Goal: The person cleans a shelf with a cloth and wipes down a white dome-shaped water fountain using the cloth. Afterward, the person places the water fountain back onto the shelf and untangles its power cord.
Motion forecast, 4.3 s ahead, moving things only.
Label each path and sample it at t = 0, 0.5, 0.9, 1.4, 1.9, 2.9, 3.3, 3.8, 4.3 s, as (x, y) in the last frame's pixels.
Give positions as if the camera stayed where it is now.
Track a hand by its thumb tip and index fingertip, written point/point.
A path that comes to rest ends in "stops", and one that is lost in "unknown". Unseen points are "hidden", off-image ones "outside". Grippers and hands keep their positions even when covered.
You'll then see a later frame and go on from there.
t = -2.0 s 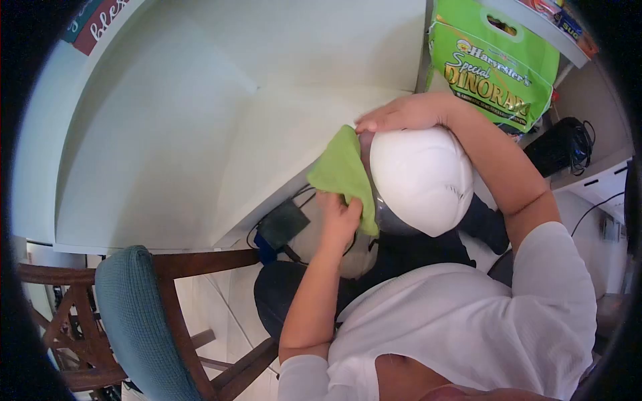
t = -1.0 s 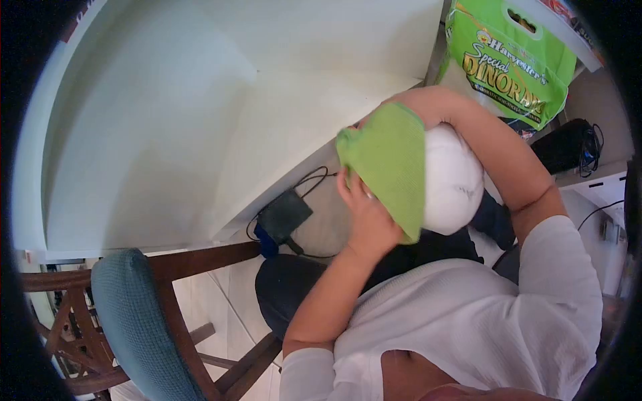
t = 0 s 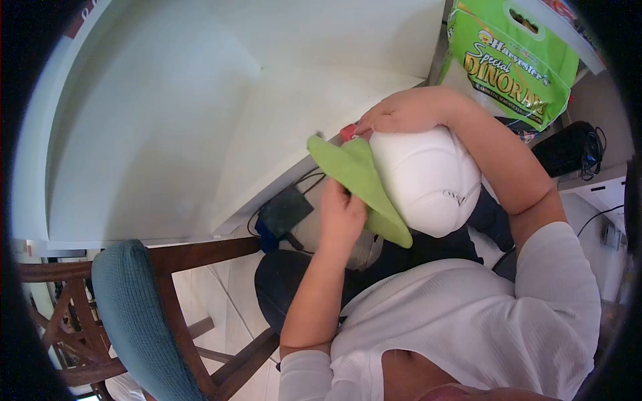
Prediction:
green cleaning cloth: (359, 180) (366, 177) (363, 177) (365, 175) (366, 173) (357, 190) (393, 183) (399, 194) (406, 167)
white dome-shaped water fountain: (421, 180) (420, 185) (417, 186) (420, 187) (421, 187) (415, 185) (430, 179) (412, 164) (430, 193)
left hand: (367, 180)/(361, 164) (371, 176)/(362, 156) (366, 170)/(359, 150) (371, 172)/(356, 147) (371, 170)/(357, 146) (384, 211)/(375, 186) (410, 214)/(410, 201) (431, 229)/(440, 204) (394, 190)/(391, 158)
right hand: (371, 126)/(361, 134) (368, 133)/(374, 137) (371, 135)/(365, 135) (372, 137)/(363, 136) (373, 136)/(369, 138) (364, 140)/(360, 141) (359, 149)/(356, 147) (352, 138)/(358, 140) (366, 143)/(362, 140)

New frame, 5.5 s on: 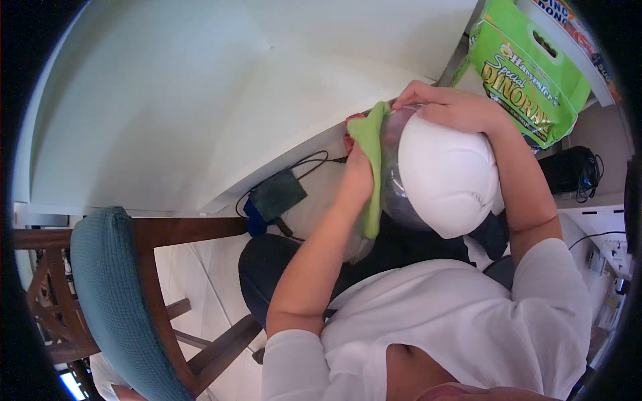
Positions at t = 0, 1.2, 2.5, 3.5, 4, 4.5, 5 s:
green cleaning cloth: (371, 150) (406, 120) (370, 145) (373, 161) (388, 208) (381, 193) (372, 174)
white dome-shaped water fountain: (441, 175) (435, 183) (435, 164) (431, 159) (430, 156) (440, 159) (428, 163)
left hand: (364, 143)/(375, 133) (422, 116)/(438, 124) (375, 140)/(377, 125) (364, 131)/(375, 129) (385, 198)/(399, 194) (367, 168)/(386, 168) (378, 140)/(391, 148)
right hand: (425, 114)/(401, 107) (441, 153)/(405, 148) (395, 103)/(392, 115) (399, 98)/(400, 109) (403, 93)/(404, 103) (432, 87)/(429, 111) (420, 106)/(407, 108)

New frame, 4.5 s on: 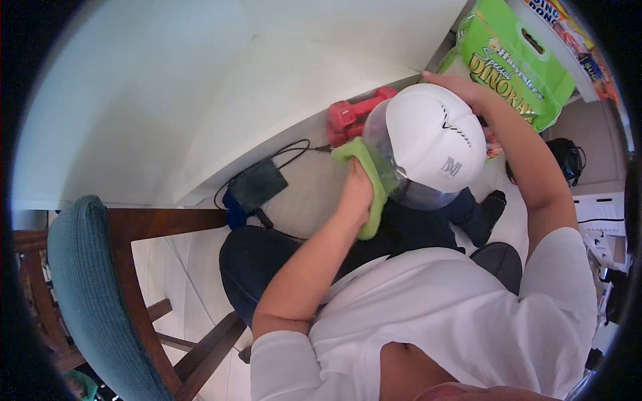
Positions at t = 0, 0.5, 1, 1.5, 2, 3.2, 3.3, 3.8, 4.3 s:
green cleaning cloth: (369, 178) (358, 160) (353, 169) (359, 139) (384, 176) (368, 173) (368, 170) (360, 135) (359, 154)
white dome-shaped water fountain: (428, 144) (420, 146) (404, 140) (411, 133) (417, 131) (418, 131) (416, 128) (418, 140) (418, 142)
left hand: (355, 152)/(373, 154) (364, 126)/(376, 134) (360, 173)/(358, 159) (364, 111)/(372, 110) (395, 198)/(399, 175) (374, 174)/(374, 168) (377, 174)/(373, 164) (360, 109)/(376, 124) (369, 166)/(365, 151)
right hand: (422, 74)/(417, 97) (414, 90)/(398, 92) (387, 79)/(387, 83) (424, 112)/(402, 87) (424, 104)/(409, 81) (422, 69)/(409, 82) (419, 68)/(409, 90) (452, 102)/(451, 74) (443, 100)/(431, 86)

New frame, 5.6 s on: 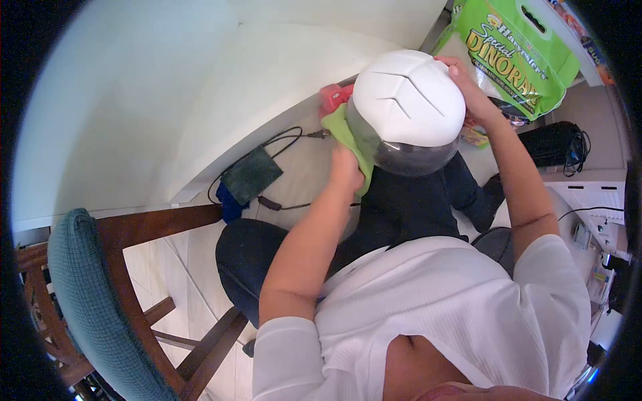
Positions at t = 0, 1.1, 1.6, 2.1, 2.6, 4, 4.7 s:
green cleaning cloth: (349, 142) (372, 150) (386, 159) (337, 228) (316, 199) stops
white dome-shaped water fountain: (406, 112) (405, 101) (405, 97) (407, 103) (405, 105) (238, 109) (313, 37)
left hand: (347, 127)/(361, 124) (400, 173)/(394, 149) (441, 172)/(450, 153) (330, 235)/(332, 224) (333, 89)/(342, 99) (195, 160)/(215, 128) (271, 68)/(286, 74)
right hand: (449, 65)/(436, 60) (424, 88)/(420, 55) (422, 90)/(421, 56) (419, 94)/(422, 59) (426, 92)/(425, 57) (261, 68)/(249, 49) outside/(329, 8)

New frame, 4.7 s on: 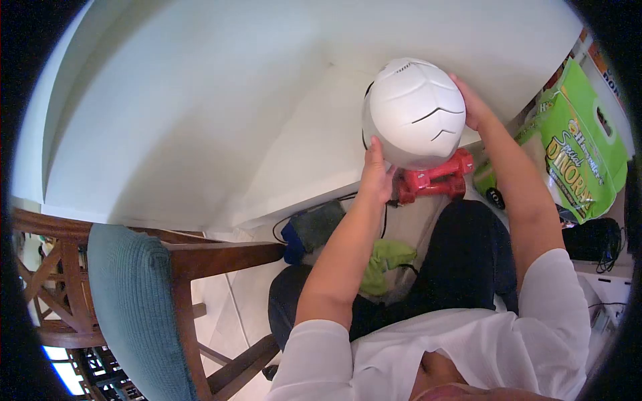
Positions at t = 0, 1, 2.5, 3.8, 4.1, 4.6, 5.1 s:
green cleaning cloth: (385, 264) (385, 264) (423, 96) (383, 103) (408, 132) (365, 113) (401, 250)
white dome-shaped water fountain: (414, 114) (364, 112) stops
black power cord: (384, 221) (384, 221) (384, 221) (384, 221) (384, 221) (384, 221) (365, 211)
left hand: (370, 138)/(378, 140) (325, 140)/(315, 145) (363, 107)/(352, 86) (342, 130)/(335, 104) (342, 130)/(335, 105) (332, 105)/(329, 102) (365, 233)/(354, 216)
right hand: (448, 73)/(430, 80) (391, 67)/(386, 70) (423, 83)/(424, 63) (383, 123)/(374, 104) (415, 142)/(405, 126) (376, 140)/(356, 125) (406, 253)/(398, 244)

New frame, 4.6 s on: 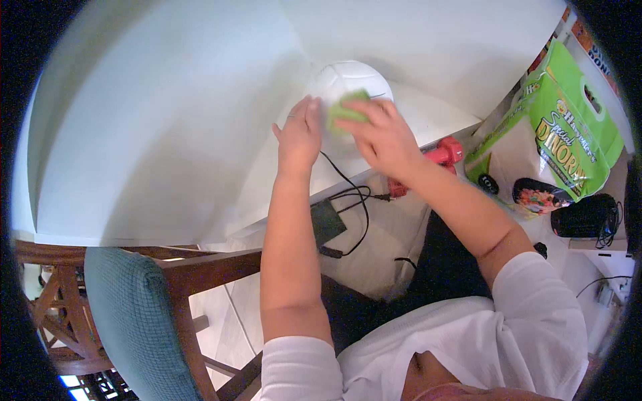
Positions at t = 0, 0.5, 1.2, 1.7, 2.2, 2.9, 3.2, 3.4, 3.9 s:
green cleaning cloth: (347, 110) (396, 244) (420, 315) stops
black power cord: (353, 197) (355, 205) (339, 235) (322, 251) (376, 219) (381, 223) (375, 257) (398, 227) (358, 290)
left hand: (314, 105)/(311, 101) (359, 231)/(347, 215) (295, 243)/(333, 213) (316, 305)/(317, 286) (357, 276)/(341, 253) (361, 305)/(335, 271) (393, 295)/(329, 248) (380, 271)/(368, 240) (362, 306)/(355, 301)
right hand: (362, 136)/(340, 123) (403, 247)/(393, 239) (355, 273)/(350, 277) (355, 306)/(334, 278) (368, 257)/(357, 246) (389, 242)/(372, 227) (382, 296)/(347, 272) (422, 274)/(384, 232) (394, 337)/(385, 309)

